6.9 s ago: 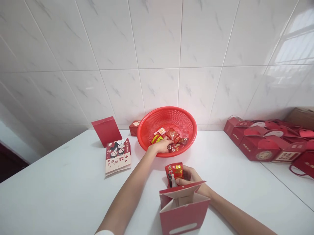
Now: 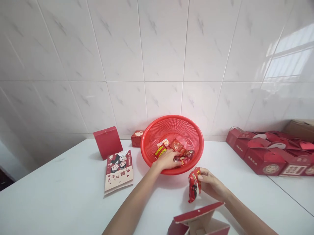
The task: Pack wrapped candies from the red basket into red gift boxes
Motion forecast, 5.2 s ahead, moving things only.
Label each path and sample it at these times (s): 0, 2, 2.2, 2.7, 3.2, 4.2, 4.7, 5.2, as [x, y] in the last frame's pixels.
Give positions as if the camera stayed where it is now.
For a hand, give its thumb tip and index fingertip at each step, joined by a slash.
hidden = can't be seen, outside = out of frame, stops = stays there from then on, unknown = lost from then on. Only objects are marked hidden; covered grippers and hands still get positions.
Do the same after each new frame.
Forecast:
red plastic basket: [172, 144] [173, 151] [171, 151] [175, 144] [173, 134] [175, 131] stops
red and gold candy packet: [194, 185] [192, 184] [191, 184] [194, 185] [193, 166] [191, 160] [184, 164] [184, 164]
dark red candy packet with white pattern: [179, 159] [178, 168] [175, 168] [181, 161] [180, 146] hidden hidden hidden
left hand: [181, 164]/[180, 156] [177, 169]/[176, 166] [177, 176]/[176, 163] [183, 166]/[177, 148] [181, 150]/[175, 136] [175, 156]/[178, 153] [176, 156]/[181, 155] [178, 154]/[178, 161]
right hand: [196, 177]/[193, 180] [193, 188]/[189, 187] [194, 190]/[190, 186] [193, 187]/[187, 181] [187, 165]/[187, 170] [187, 156]/[189, 161] [186, 156]/[180, 160] [180, 166]/[179, 162]

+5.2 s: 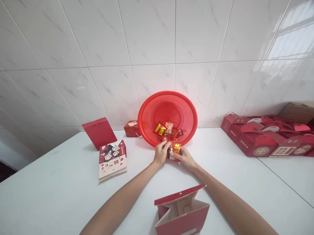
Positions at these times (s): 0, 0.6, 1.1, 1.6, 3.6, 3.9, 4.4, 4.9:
left hand: [170, 141]/[169, 148] [170, 140]/[166, 136] [166, 130]/[166, 131] [166, 127]/[165, 131] [168, 133]/[168, 129] [169, 133]/[167, 128] [171, 134]/[167, 129] [168, 127]/[168, 125]

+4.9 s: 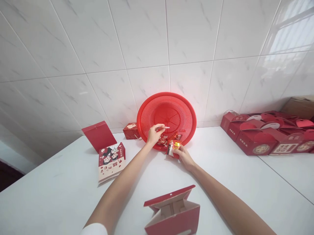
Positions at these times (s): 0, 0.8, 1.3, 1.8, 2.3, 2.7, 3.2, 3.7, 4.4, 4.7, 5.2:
pale pink candy packet: [163, 128] [168, 154] [167, 152] [167, 154] [166, 157] [165, 154] stops
left hand: [165, 129]/[165, 126] [164, 149]/[165, 145] [163, 148]/[163, 149] [165, 149]/[163, 155] [164, 148]/[163, 154] [160, 145]/[160, 153] [158, 149]/[161, 151] [166, 154]/[162, 145] [167, 153]/[164, 148] [167, 152]/[165, 148] [168, 154]/[166, 149]
right hand: [171, 150]/[171, 146] [169, 158]/[169, 148] [168, 154]/[169, 149] [168, 155]/[170, 151] [168, 158]/[168, 152] [168, 156]/[167, 151] [172, 146]/[168, 148] [170, 151]/[169, 148] stops

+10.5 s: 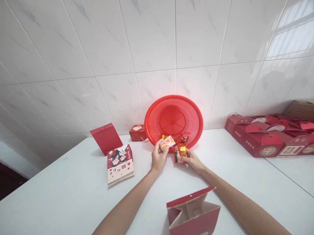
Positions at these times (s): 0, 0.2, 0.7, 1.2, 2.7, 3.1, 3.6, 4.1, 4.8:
red and gold candy packet: [181, 154] [180, 154] [181, 153] [181, 152] [180, 153] [188, 152] [190, 151] [190, 154] [182, 148]
pale pink candy packet: [167, 143] [165, 134] [167, 135] [167, 136] [167, 136] [167, 136] [167, 136] [168, 129] [169, 136]
dark red candy packet with white pattern: [168, 143] [168, 143] [168, 143] [169, 144] [172, 154] [182, 150] [183, 148] [183, 150] [177, 148]
left hand: [169, 146]/[163, 139] [167, 138]/[160, 130] [168, 145]/[168, 138] [168, 146]/[169, 140] [172, 159]/[169, 151] [172, 164]/[175, 155] [166, 152]/[171, 155] [168, 132]/[170, 127] [166, 138]/[170, 131]
right hand: [177, 157]/[178, 154] [177, 158]/[176, 152] [178, 156]/[178, 152] [179, 154]/[179, 152] [175, 161]/[175, 152] [183, 151]/[182, 149] [184, 150]/[183, 148] [185, 153]/[184, 149] [177, 148]/[178, 147]

